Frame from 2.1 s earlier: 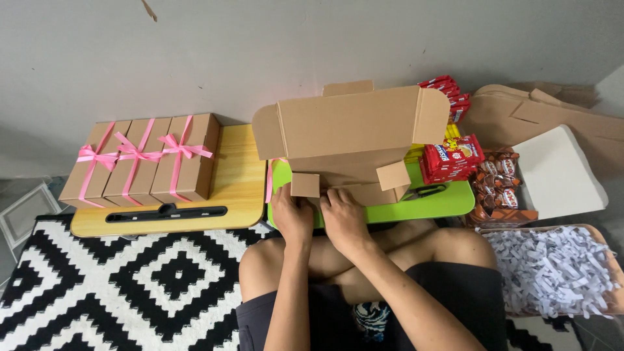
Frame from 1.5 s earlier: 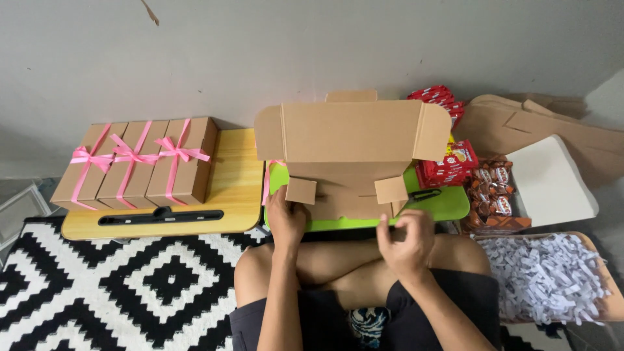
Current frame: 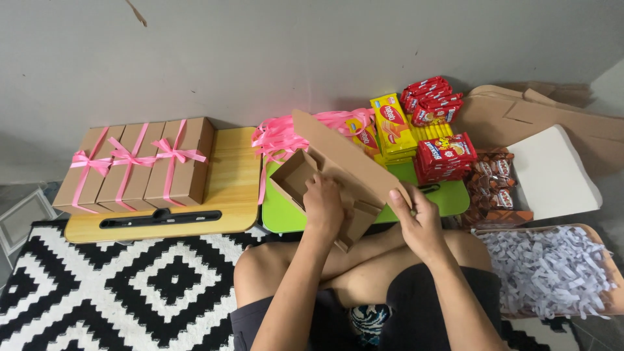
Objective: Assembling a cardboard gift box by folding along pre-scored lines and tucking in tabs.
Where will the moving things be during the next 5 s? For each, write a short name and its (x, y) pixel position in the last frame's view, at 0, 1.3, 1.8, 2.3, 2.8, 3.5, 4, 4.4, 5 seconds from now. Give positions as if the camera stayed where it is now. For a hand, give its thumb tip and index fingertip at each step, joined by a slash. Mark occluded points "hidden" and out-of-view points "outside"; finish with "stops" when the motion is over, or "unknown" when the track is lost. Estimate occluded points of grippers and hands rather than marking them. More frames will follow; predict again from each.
brown cardboard mailer box: (343, 183) (336, 183) (320, 190) (326, 201) (341, 216) (342, 220) (337, 209) (337, 209) (333, 205)
left hand: (344, 216)/(327, 189) (356, 203)/(318, 179) (323, 204)/(307, 165) (332, 196)/(308, 176) (303, 194)/(301, 189) (305, 195)/(301, 200) (300, 188)/(298, 190) (299, 188)/(298, 190) (309, 191)/(250, 167)
right hand: (393, 194)/(390, 188) (378, 190)/(386, 167) (360, 205)/(364, 188) (352, 210)/(349, 187) (382, 188)/(367, 184) (374, 190)/(365, 189) (367, 180)/(360, 182) (364, 181)/(360, 184) (362, 180)/(360, 177)

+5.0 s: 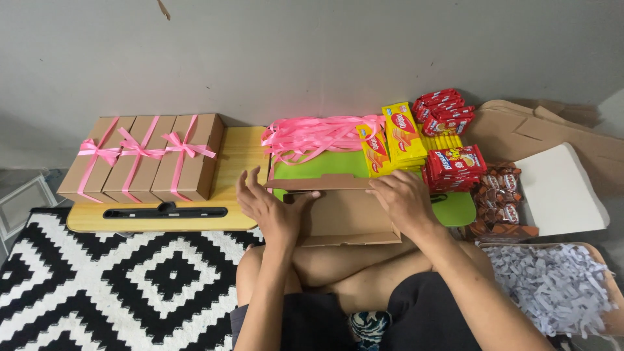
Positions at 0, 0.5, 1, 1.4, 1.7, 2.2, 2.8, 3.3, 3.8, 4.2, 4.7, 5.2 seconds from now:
brown cardboard mailer box: (341, 211) (338, 207) (341, 213) (338, 198) (338, 195) (344, 200) (347, 203) (346, 215) (345, 216) (343, 212) stops
left hand: (318, 195)/(261, 167) (308, 189)/(255, 172) (306, 200)/(282, 188) (303, 192)/(296, 195) (305, 188)/(284, 167) (298, 186)/(285, 173) (305, 190)/(301, 184) (295, 202)/(304, 200) (301, 199)/(304, 204) (306, 238)/(297, 196) (335, 245)/(294, 191) (324, 244)/(282, 180)
right hand: (371, 187)/(369, 184) (369, 189)/(372, 186) (379, 207)/(394, 200) (378, 191)/(389, 181) (375, 188)/(388, 175) (378, 179)/(392, 175) (379, 181)/(387, 187) (394, 196)/(384, 191) (396, 197)/(375, 186) (397, 217)/(372, 178) (361, 252)/(375, 180) (380, 199)/(381, 173)

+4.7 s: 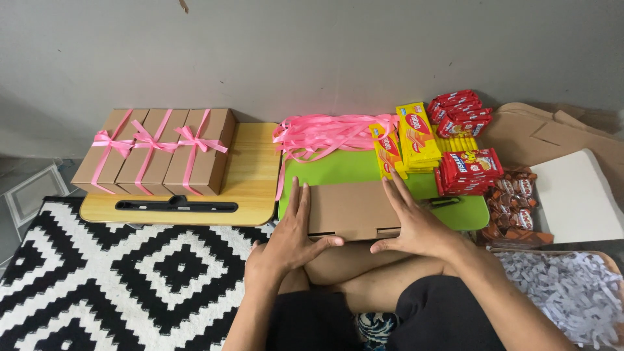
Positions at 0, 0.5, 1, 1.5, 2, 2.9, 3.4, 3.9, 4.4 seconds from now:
brown cardboard mailer box: (353, 210) (353, 209) (352, 205) (354, 201) (353, 193) (357, 209) (359, 211) stops
left hand: (343, 243)/(304, 187) (333, 241)/(293, 175) (336, 231)/(307, 183) (328, 209)/(300, 171) (321, 201)/(300, 172) (307, 200)/(308, 184) (308, 202)/(308, 183) (319, 217)/(308, 181) (325, 211)/(302, 174)
right hand: (369, 251)/(386, 179) (390, 199)/(392, 172) (394, 201)/(381, 184) (396, 193)/(400, 164) (397, 188)/(401, 165) (402, 193)/(395, 174) (407, 204)/(399, 178) (406, 207)/(400, 176) (396, 207)/(407, 174)

